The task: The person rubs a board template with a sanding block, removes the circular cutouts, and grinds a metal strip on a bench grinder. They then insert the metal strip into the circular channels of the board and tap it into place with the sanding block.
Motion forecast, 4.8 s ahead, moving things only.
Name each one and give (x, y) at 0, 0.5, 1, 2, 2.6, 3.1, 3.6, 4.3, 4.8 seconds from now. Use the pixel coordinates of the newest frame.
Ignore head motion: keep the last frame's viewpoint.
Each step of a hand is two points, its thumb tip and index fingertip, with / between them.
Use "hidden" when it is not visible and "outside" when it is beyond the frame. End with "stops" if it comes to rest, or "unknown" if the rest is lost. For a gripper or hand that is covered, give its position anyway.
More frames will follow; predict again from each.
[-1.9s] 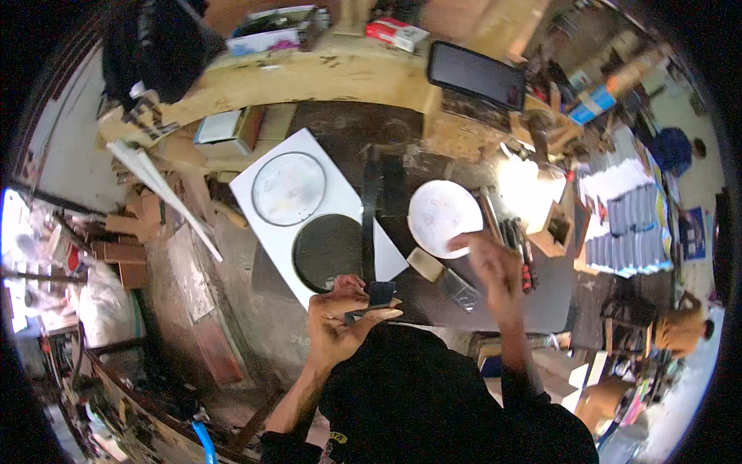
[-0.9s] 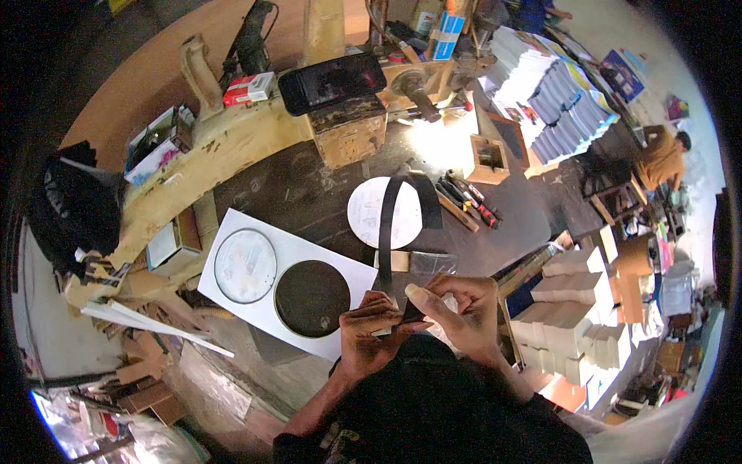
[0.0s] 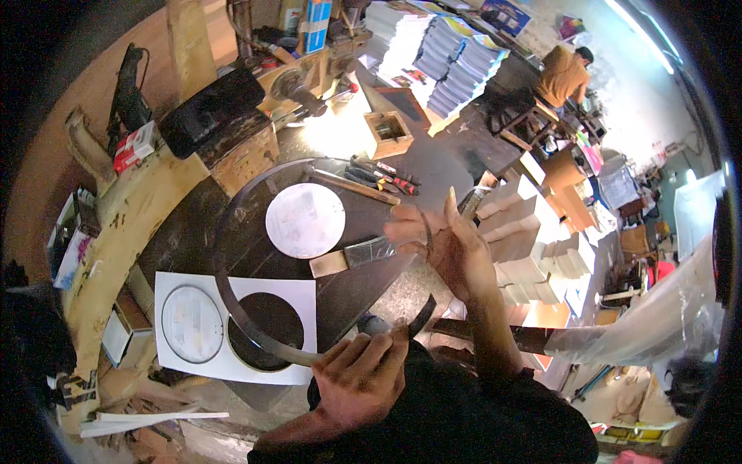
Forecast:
curved dark metal strip: (230, 206) (266, 191) (294, 176) (334, 149) (355, 192) (516, 342) (547, 448) outside outside
left hand: (392, 350)/(401, 320) (407, 347)/(417, 323) (420, 341)/(436, 329) (407, 357)/(423, 333) (401, 342)/(397, 335) (458, 406)/(459, 398) outside outside outside
right hand: (456, 200)/(407, 201) (467, 223)/(434, 218) (480, 232)/(453, 221) (460, 334)/(428, 314) (409, 331)/(409, 326) (479, 392)/(466, 393) outside outside outside

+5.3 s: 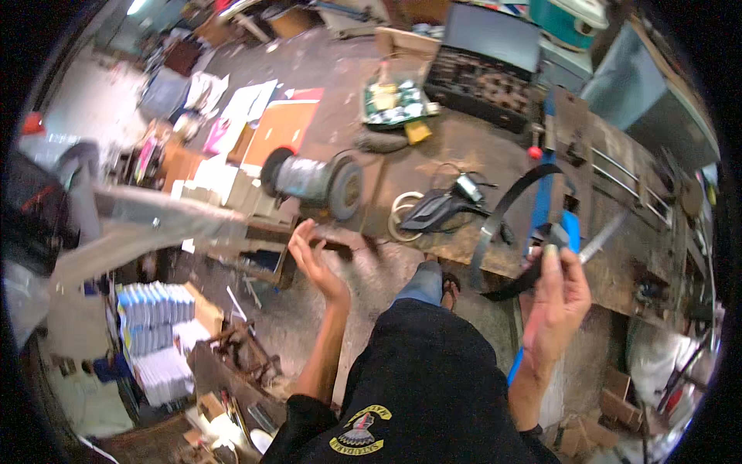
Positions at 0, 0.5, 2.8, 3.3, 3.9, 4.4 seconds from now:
curved dark metal strip: (493, 220) (446, 262) (442, 125) (322, 300) (298, 305) (298, 319)
left hand: (304, 239)/(310, 222) (317, 238)/(323, 226) (224, 444)/(224, 455) (339, 194)/(358, 181) (314, 186)/(332, 165) (313, 199)/(330, 182)
right hand: (546, 255)/(547, 244) (498, 264)/(502, 255) (384, 292)/(385, 279) (389, 290)/(389, 276) (412, 242)/(415, 210) (384, 249)/(398, 212)

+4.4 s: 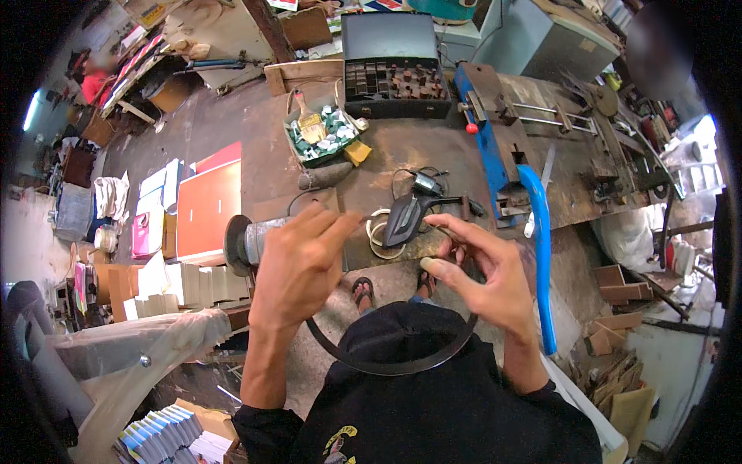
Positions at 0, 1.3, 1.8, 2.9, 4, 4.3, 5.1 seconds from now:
curved dark metal strip: (388, 369) (377, 385) (379, 396) (342, 379) (339, 374) stops
left hand: (337, 243)/(353, 218) (325, 260)/(325, 249) (311, 262)/(314, 254) (294, 279)/(296, 270) (290, 283)/(295, 275) stops
right hand: (439, 260)/(433, 222) (386, 250)/(383, 240) (386, 239)/(393, 233) (357, 264)/(363, 266) (353, 267)/(357, 269) stops

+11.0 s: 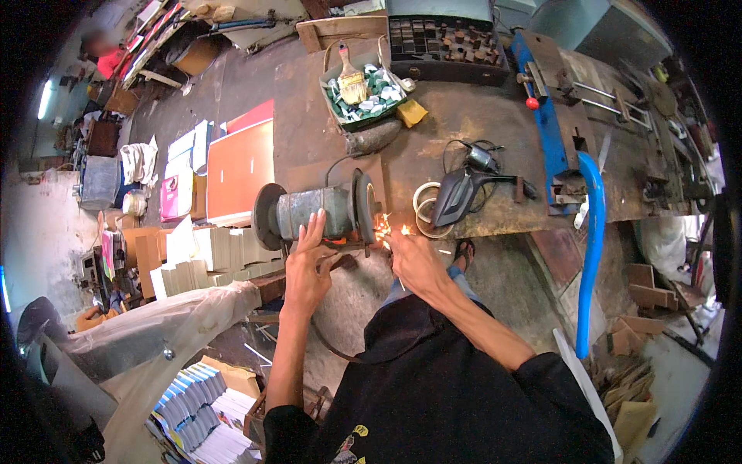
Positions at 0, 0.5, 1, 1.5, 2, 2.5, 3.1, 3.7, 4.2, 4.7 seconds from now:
curved dark metal strip: (371, 362) (350, 367) (320, 349) (316, 348) (440, 314) (505, 223) (488, 215) (497, 181) (466, 208) (411, 385)
left hand: (332, 258)/(333, 254) (318, 250)/(322, 244) (317, 242)/(326, 237) (314, 244)/(323, 240) (361, 238)/(370, 193) (345, 234)/(331, 186) (311, 225)/(314, 194) (310, 229)/(315, 194) (432, 320)/(434, 288) (365, 329)/(375, 329)
right hand: (394, 241)/(396, 245) (401, 271)/(404, 268) (388, 264)/(393, 262) (384, 262)/(387, 257) (447, 352)/(455, 326) (406, 242)/(408, 236) (385, 263)/(387, 252) (502, 283)/(515, 272) (494, 306)/(496, 294) (482, 236)/(483, 206)

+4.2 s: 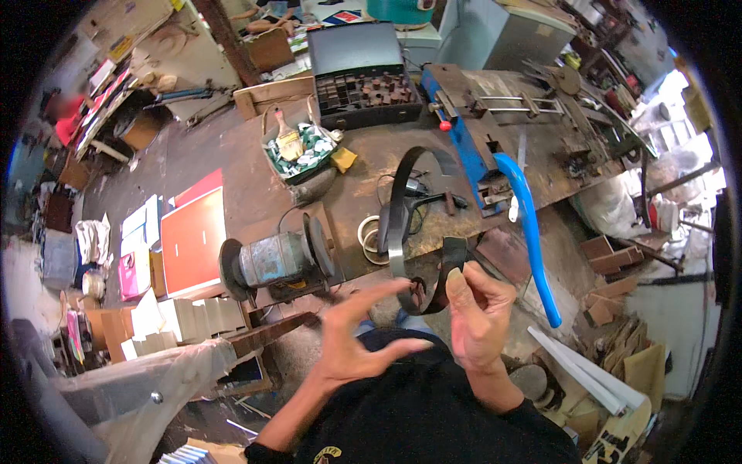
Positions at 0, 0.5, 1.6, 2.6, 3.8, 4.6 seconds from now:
curved dark metal strip: (398, 209) (398, 381) (353, 389) (398, 353) outside outside
left hand: (399, 319)/(391, 290) (340, 336)/(349, 339) (274, 340)/(282, 336) (318, 280)/(327, 291) (494, 430)/(493, 426) (458, 442)/(485, 429)
right hand: (445, 280)/(443, 271) (421, 239)/(414, 213) (352, 268)/(353, 266) (459, 230)/(460, 208) outside outside

